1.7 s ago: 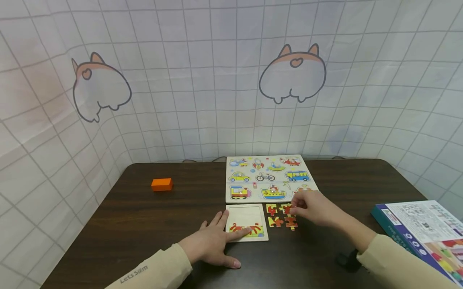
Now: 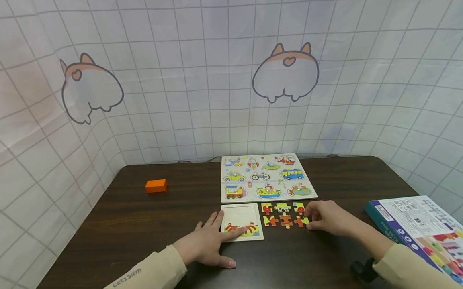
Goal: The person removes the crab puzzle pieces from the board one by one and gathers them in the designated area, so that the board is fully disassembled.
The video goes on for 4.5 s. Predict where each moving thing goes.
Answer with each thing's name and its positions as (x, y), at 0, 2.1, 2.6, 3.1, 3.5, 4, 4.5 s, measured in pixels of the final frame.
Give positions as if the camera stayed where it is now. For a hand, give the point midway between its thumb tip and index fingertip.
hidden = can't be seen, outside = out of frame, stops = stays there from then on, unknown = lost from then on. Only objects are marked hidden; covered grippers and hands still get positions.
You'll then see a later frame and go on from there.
right hand: (302, 220) (299, 206) (299, 205) (268, 210) (248, 221) (247, 222) (239, 222)

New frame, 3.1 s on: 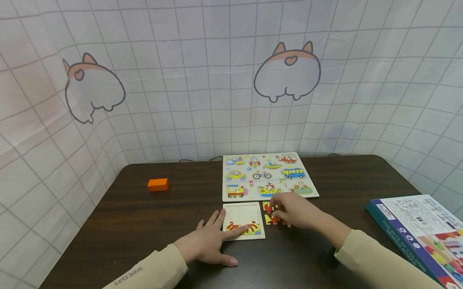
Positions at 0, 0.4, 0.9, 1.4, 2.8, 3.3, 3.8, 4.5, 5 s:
puzzle piece with red crab legs: (232, 226) (232, 226) (232, 226) (232, 229) (277, 227) (275, 235) stops
right hand: (269, 209) (249, 220) (249, 221) (240, 221) (272, 220) (271, 227) (275, 235) stops

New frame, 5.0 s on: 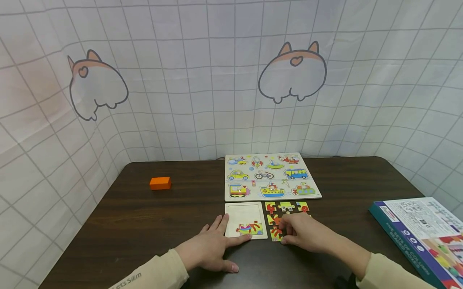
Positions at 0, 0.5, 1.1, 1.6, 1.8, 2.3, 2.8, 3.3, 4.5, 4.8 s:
rainbow-striped puzzle piece: (245, 229) (245, 229) (244, 229) (243, 229) (243, 229) (274, 219) (295, 233) stops
right hand: (277, 235) (276, 226) (249, 225) (247, 223) (247, 222) (274, 214) (294, 225) (296, 231) stops

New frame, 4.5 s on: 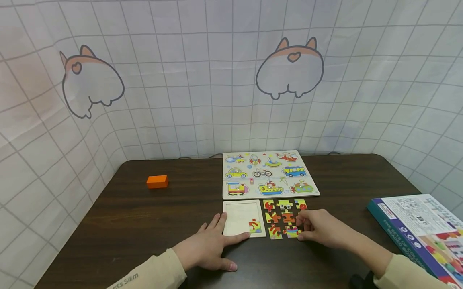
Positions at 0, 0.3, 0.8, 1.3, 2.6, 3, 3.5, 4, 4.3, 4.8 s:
crab leg puzzle piece with blue corner: (255, 226) (255, 226) (255, 226) (255, 226) (255, 226) (255, 225) (278, 217) (316, 232) (313, 233) (312, 232)

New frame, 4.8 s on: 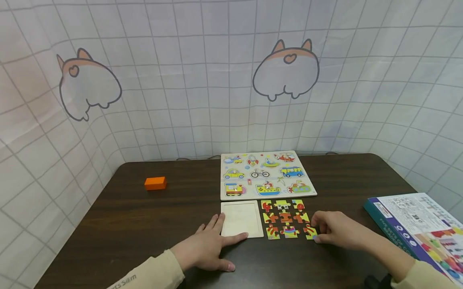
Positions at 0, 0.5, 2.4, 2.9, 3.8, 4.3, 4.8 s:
right hand: (309, 231) (305, 230) (306, 230) (306, 230) (291, 229) stops

